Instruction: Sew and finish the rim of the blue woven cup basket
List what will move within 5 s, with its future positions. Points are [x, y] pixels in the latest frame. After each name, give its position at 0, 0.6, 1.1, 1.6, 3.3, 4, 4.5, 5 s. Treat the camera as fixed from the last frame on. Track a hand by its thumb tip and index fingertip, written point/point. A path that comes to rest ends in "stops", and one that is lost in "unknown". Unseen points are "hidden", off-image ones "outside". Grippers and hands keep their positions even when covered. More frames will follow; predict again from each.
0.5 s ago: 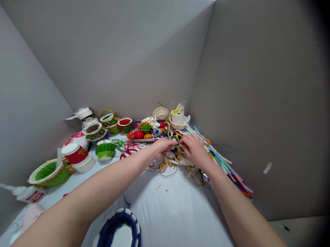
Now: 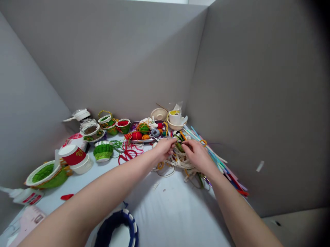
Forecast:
blue-grey yarn: hidden hidden [162, 142] [166, 142] [171, 130] [124, 132] [60, 134] [85, 187]
left hand: [179, 139]/[175, 143] [175, 146]/[169, 148] [174, 145]/[171, 146] [179, 145]/[175, 148] [179, 135]/[176, 133] unknown
right hand: [182, 146]/[180, 147] [178, 150]/[177, 152] [177, 149]/[177, 147] [184, 143]/[183, 142] [192, 128]/[191, 131] [176, 139]/[175, 139] [184, 145]/[183, 144] [179, 153]/[178, 153]

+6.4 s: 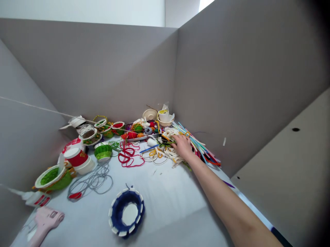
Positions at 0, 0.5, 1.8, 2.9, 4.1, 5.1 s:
beige yarn strand: hidden hidden [109, 131] hidden [176, 213] [172, 188]
right hand: [173, 144]/[171, 138] [165, 154]/[164, 155] [167, 150]/[165, 152] [179, 144]/[177, 141] [170, 209]/[154, 185] [160, 173]/[159, 168]

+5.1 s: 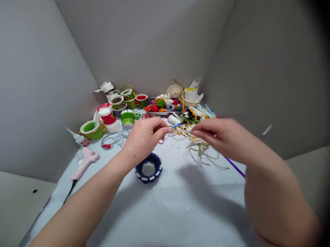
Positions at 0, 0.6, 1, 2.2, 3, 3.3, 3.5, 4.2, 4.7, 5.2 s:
beige yarn strand: [202, 152] [191, 156] [197, 152] [196, 151] [196, 151] [195, 151] [195, 152] [193, 150] [193, 149] [196, 151]
left hand: [171, 130]/[168, 135] [154, 136]/[153, 141] [153, 136]/[151, 151] [156, 138]/[156, 139] [157, 137]/[157, 139] [157, 137]/[156, 138] [155, 137]/[155, 139] [155, 141]/[155, 147] [150, 137]/[151, 139] [153, 143]/[155, 145]
right hand: [191, 137]/[188, 134] [164, 135]/[164, 140] [161, 142]/[157, 143] [159, 138]/[156, 142] [160, 137]/[156, 137] [158, 136]/[156, 140] [157, 137]/[157, 141] [155, 143]/[154, 146] [153, 142]/[153, 146] [156, 144]/[156, 148]

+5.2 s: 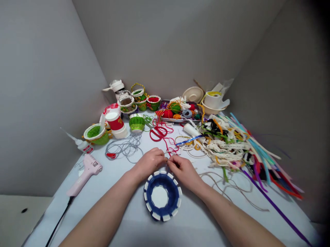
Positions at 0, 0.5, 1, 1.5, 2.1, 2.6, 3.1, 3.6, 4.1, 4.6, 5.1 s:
left hand: [166, 162]/[167, 163] [166, 163]/[162, 163] [168, 165]/[160, 163] [168, 165]/[161, 164] [166, 163]/[159, 160] [164, 162]/[162, 161] [159, 157]/[158, 156] [159, 149]/[158, 150] [160, 154]/[165, 149] [162, 156]/[160, 160] [160, 151]/[161, 153]

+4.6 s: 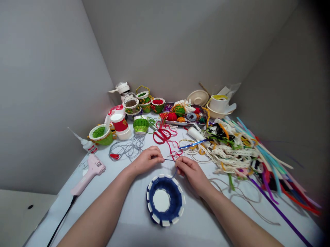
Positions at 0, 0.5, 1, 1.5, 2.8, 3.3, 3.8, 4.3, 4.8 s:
blue woven cup basket: [166, 200] [166, 200] [166, 200] [166, 200] [167, 202] [169, 203] [171, 206] [173, 204] [174, 205]
beige yarn strand: [233, 193] [232, 192] [232, 192] [234, 193] [232, 212] [239, 209] [236, 213] [238, 214] [236, 220]
left hand: [165, 159]/[163, 163] [164, 154]/[164, 157] [165, 152]/[165, 153] [169, 173]/[170, 172] [167, 178]/[167, 179] [167, 178]/[168, 179] [174, 183]/[175, 183] [173, 181]/[173, 181] [181, 184]/[181, 183]
right hand: [176, 162]/[176, 169] [174, 164]/[174, 171] [174, 164]/[175, 171] [177, 162]/[178, 169] [179, 178]/[177, 182] [183, 189]/[180, 192] [188, 188]/[182, 191] [187, 187]/[184, 191] [192, 188]/[189, 192]

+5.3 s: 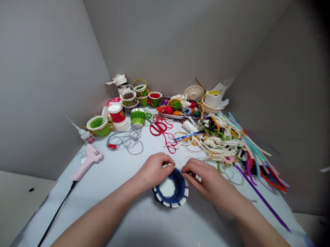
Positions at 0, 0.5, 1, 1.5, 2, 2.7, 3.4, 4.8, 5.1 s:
blue woven cup basket: [171, 187] [171, 186] [171, 188] [176, 190] [177, 190] [184, 190] [180, 195] [177, 197] [177, 198]
beige yarn strand: [222, 189] [218, 200] [222, 202] [224, 206] [224, 206] [223, 202] [225, 205] [229, 213] [227, 210]
left hand: [171, 166]/[175, 167] [170, 166]/[173, 168] [170, 167]/[169, 162] [188, 202]/[178, 167] [187, 200]/[175, 167] [193, 207]/[194, 184] [187, 196]/[187, 165] [183, 178]/[184, 177] [182, 178]/[183, 178]
right hand: [185, 174]/[183, 177] [190, 175]/[187, 178] [187, 176]/[183, 180] [187, 178]/[183, 181] [186, 178]/[183, 181] [187, 177]/[184, 181] [188, 179]/[186, 181] [199, 184]/[194, 187] [192, 176]/[192, 180]

